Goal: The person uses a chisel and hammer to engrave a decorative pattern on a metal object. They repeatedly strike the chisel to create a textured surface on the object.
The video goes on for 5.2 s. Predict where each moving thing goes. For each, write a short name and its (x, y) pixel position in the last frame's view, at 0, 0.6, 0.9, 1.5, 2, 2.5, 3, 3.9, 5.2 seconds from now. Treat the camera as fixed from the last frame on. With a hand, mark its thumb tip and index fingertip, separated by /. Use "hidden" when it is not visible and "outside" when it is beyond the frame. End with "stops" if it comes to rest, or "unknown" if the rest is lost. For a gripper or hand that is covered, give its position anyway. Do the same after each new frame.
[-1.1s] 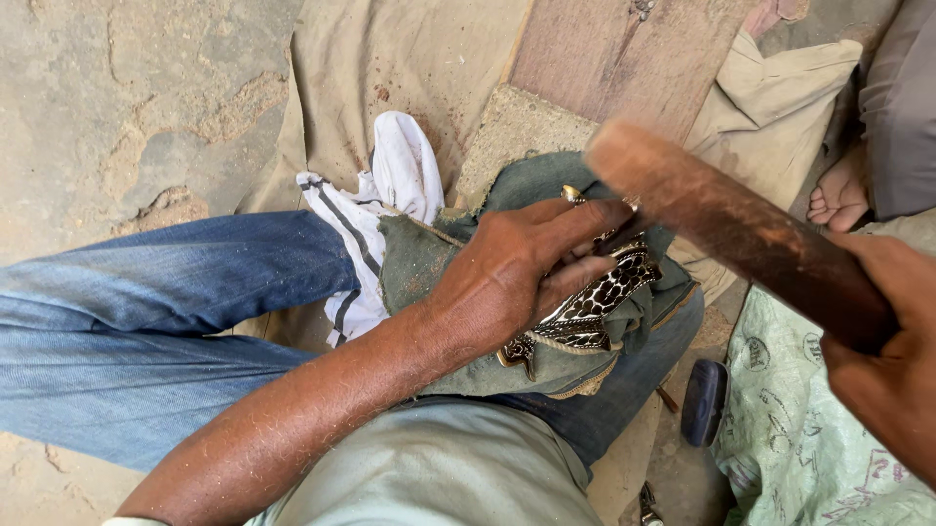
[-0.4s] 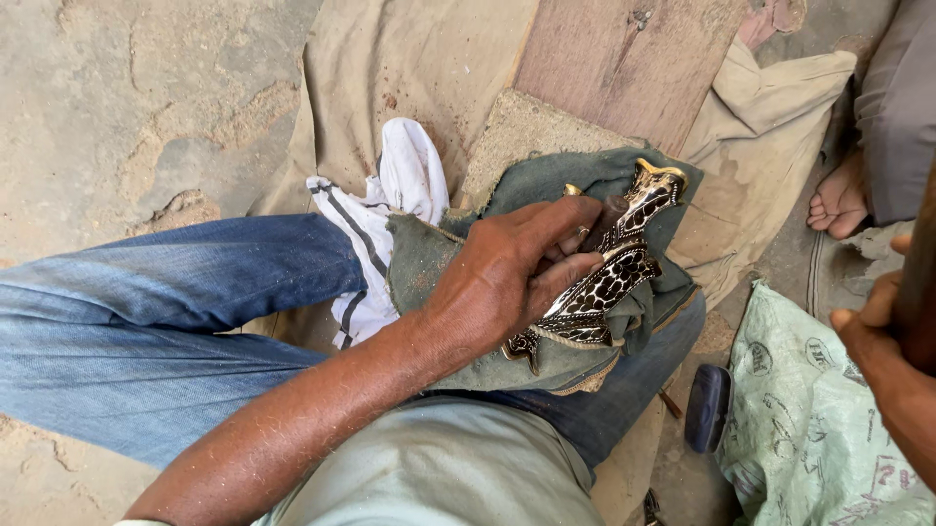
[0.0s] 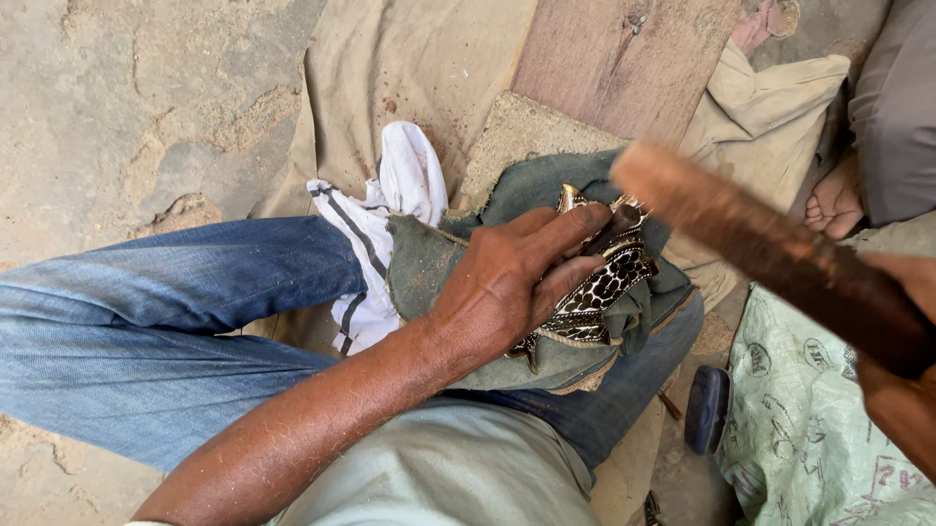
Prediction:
wooden mallet stick: (775, 256) (848, 217) (881, 185) (855, 172) (752, 253) (784, 207) (799, 200) (862, 168) (690, 241)
small metal chisel: (611, 231) (615, 233) (596, 231) (600, 236) (598, 241) (604, 233) (604, 232) (599, 241) (591, 256)
left hand: (598, 267)/(605, 215) (599, 272)/(610, 215) (587, 273)/(593, 215) (590, 277)/(595, 222) (589, 275)/(595, 218) (591, 277)/(598, 218) (588, 275)/(598, 214) (586, 280)/(591, 228) (582, 287)/(592, 237)
right hand: (841, 316)/(850, 314) (844, 334)/(826, 286) (845, 336)/(828, 290) (838, 328)/(824, 285) (834, 322)/(823, 281) (830, 308)/(822, 269) (823, 307)/(818, 271) (828, 318)/(827, 284) (787, 299)/(785, 273)

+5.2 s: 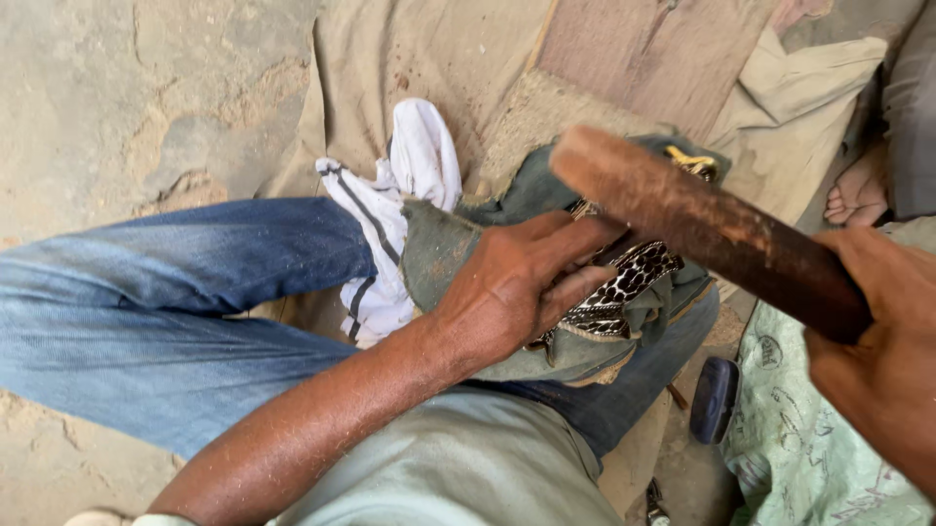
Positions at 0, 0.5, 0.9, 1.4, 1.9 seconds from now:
wooden mallet stick: (714, 231) (876, 155) (709, 222) (764, 237) (837, 248)
right hand: (812, 294)/(811, 267) (786, 283)/(795, 257) (789, 293)/(810, 259) (817, 337)/(829, 292) (845, 356)/(858, 346)

